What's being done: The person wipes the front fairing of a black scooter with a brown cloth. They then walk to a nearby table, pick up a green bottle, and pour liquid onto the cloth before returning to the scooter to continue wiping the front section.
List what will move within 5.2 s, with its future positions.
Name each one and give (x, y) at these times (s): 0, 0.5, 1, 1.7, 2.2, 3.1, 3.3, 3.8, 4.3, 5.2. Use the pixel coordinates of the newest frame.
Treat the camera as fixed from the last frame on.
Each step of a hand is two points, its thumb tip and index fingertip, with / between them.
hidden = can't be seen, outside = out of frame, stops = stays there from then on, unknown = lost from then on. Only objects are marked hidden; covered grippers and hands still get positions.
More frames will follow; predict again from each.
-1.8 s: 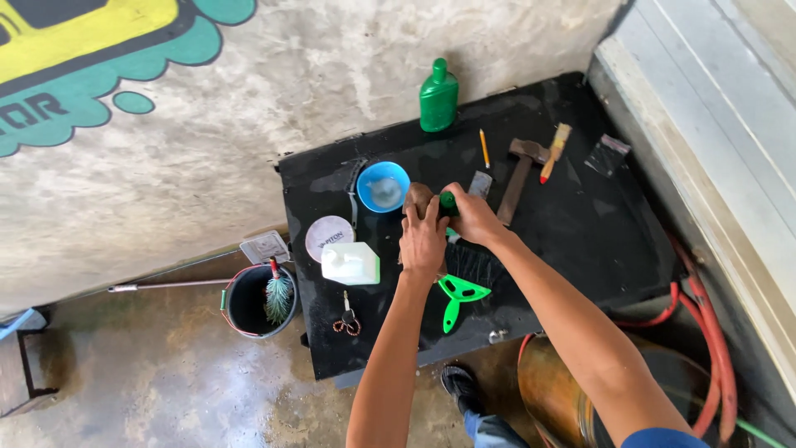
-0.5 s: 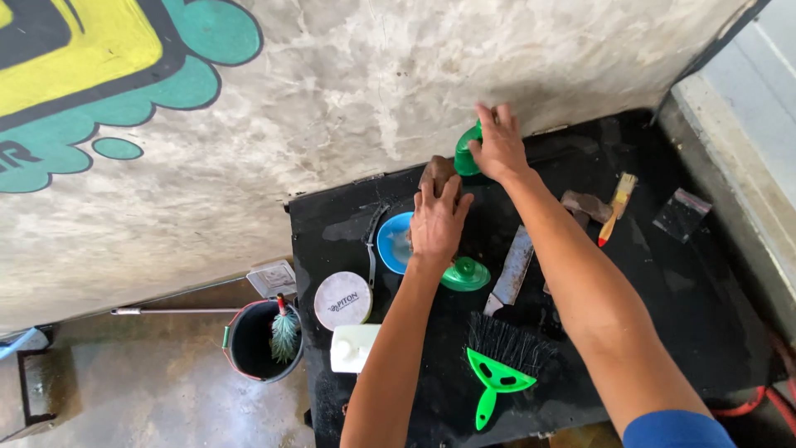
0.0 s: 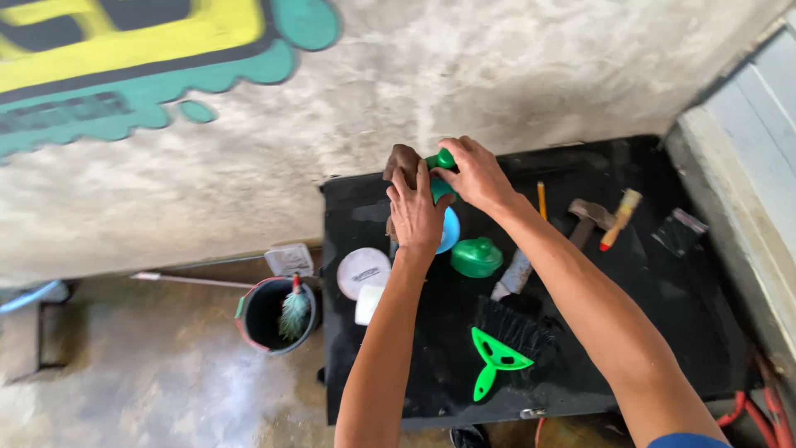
brown cloth: (402, 168) (232, 298) outside outside outside outside outside outside outside outside
green plastic bottle: (440, 178) (258, 306) outside outside outside outside outside outside outside outside
left hand: (451, 194)/(420, 161) (306, 298)/(244, 286) outside outside outside outside outside outside outside outside
right hand: (438, 172)/(441, 146) (260, 297)/(247, 276) outside outside outside outside outside outside outside outside

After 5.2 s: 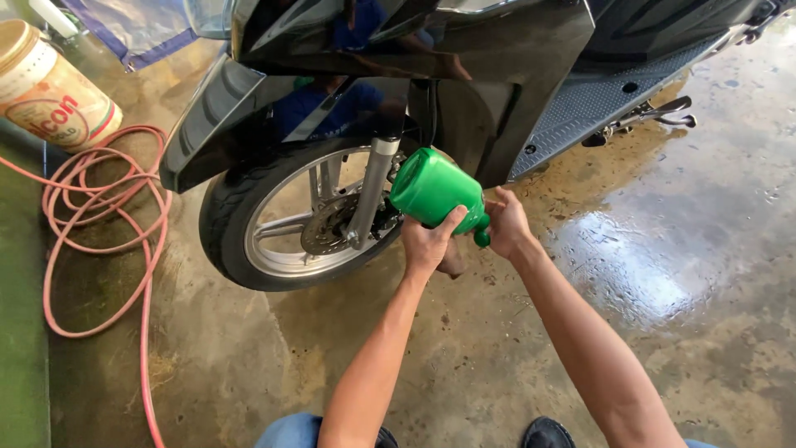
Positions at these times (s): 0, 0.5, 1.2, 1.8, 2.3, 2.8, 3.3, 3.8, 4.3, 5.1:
brown cloth: (450, 259) (450, 260) (482, 272) (448, 293) (455, 289) (424, 288) (396, 270) (418, 185) (408, 185) (280, 187)
green plastic bottle: (439, 194) (430, 197) (442, 224) (440, 254) (444, 255) (438, 269) stops
left hand: (470, 214)/(441, 194) (460, 208)/(431, 199) (445, 207)/(455, 228) (427, 244)/(445, 264) (446, 247)/(456, 257) (439, 244)/(439, 262) (417, 235)/(415, 248) (412, 167)/(419, 148) (403, 174)/(415, 159) (276, 165)/(297, 161)
right hand: (497, 186)/(472, 205) (496, 191)/(471, 205) (501, 205)/(489, 199) (451, 253)/(454, 232) (445, 250)/(450, 245) (471, 219)/(463, 212) (446, 194)/(439, 186) (462, 110)/(445, 75) (519, 64)/(575, 20) (322, 100)/(314, 46)

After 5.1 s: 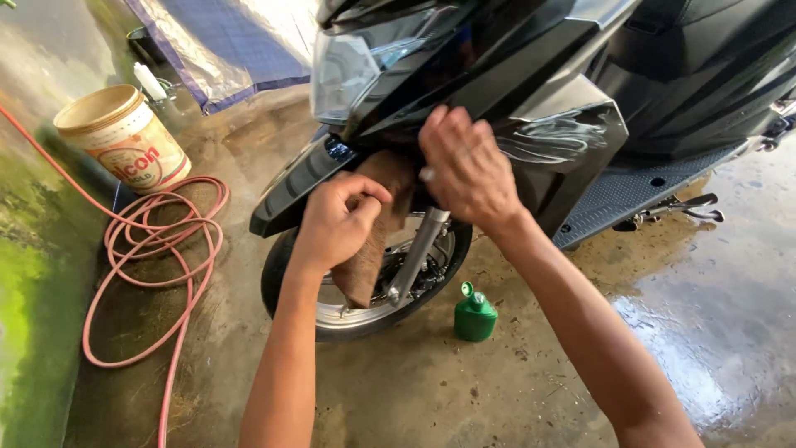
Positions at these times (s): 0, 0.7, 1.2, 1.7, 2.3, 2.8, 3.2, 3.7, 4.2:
brown cloth: (373, 227) (310, 188) (311, 177) (364, 167) (385, 166) (330, 168) (281, 177) (244, 186) (185, 201)
left hand: (372, 208)/(389, 205) (307, 186)/(313, 172) (320, 192)/(325, 178) (370, 191)/(383, 177) (384, 184)/(406, 173) (328, 180)/(346, 165) (273, 177)/(286, 168) (242, 193)/(249, 180) (184, 206)/(191, 192)
right hand: (413, 157)/(415, 117) (366, 144)/(333, 115) (413, 103)/(426, 29) outside outside (375, 144)/(368, 82) (370, 157)/(331, 133) (308, 193)/(302, 153) (282, 202)/(282, 158)

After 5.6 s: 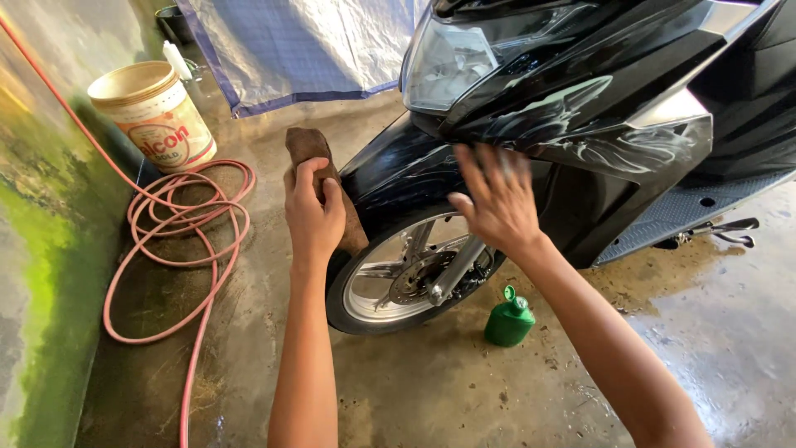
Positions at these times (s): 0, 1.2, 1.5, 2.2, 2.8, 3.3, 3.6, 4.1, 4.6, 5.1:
brown cloth: (326, 184) (392, 189) (495, 220) (539, 231) (535, 174) (535, 171) (536, 191) (720, 185) (665, 197) (661, 184)
left hand: (326, 179)/(328, 162) (380, 189)/(386, 159) (490, 213)/(473, 145) (518, 190)/(539, 162) (518, 175)/(519, 182) (518, 241)/(528, 207) (492, 194)/(556, 195) (551, 201)/(564, 204) (551, 188)/(561, 183) (549, 187)/(558, 179)
right hand: (451, 195)/(458, 148) (476, 235)/(485, 179) (498, 201)/(500, 158) (602, 203)/(577, 186) (609, 207)/(544, 152) (504, 244)/(536, 150) (543, 236)/(536, 189) (690, 187)/(726, 163) (612, 218)/(653, 188) (598, 206)/(637, 178)

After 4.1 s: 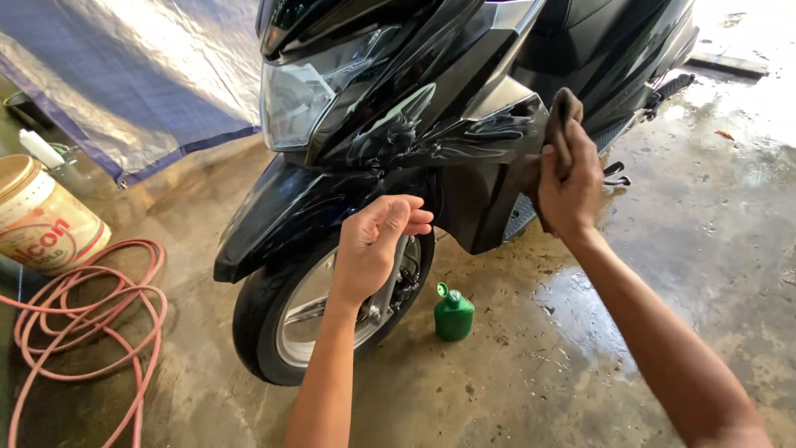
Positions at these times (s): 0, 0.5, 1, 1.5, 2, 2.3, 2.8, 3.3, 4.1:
brown cloth: (558, 143) (534, 160) (528, 149) (563, 136) (547, 151) (525, 198) (537, 171) (533, 168) (504, 182)
left hand: (404, 206)/(423, 203) (406, 191)/(418, 182) (408, 189)/(415, 179) (411, 193)/(419, 183) (451, 206)/(453, 188) (461, 200)/(468, 170) (414, 179)/(406, 131) (397, 187)/(413, 129) (396, 192)/(418, 133)
right hand: (538, 150)/(556, 123) (500, 191)/(520, 156) (485, 183)/(506, 150) (514, 177)/(546, 128) (498, 183)/(524, 143) (490, 227)/(498, 195) (495, 197)/(517, 163) (490, 196)/(499, 171) (470, 212)/(471, 188)

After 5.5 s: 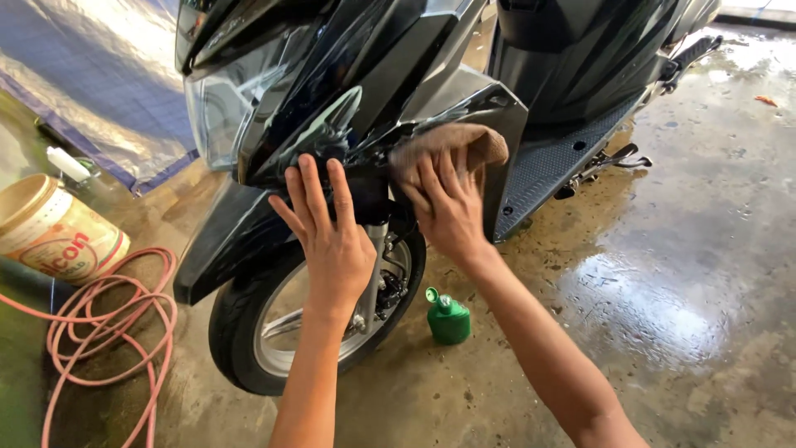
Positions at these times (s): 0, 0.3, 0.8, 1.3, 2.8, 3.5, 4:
brown cloth: (453, 151) (520, 145) (524, 134) (520, 118) (509, 165) (523, 143) (513, 133)
right hand: (408, 191)/(416, 155) (473, 185)/(495, 132) (478, 178)/(486, 136) (476, 162)/(489, 112) (469, 192)/(484, 154) (477, 180)/(491, 138) (474, 176)/(478, 134)

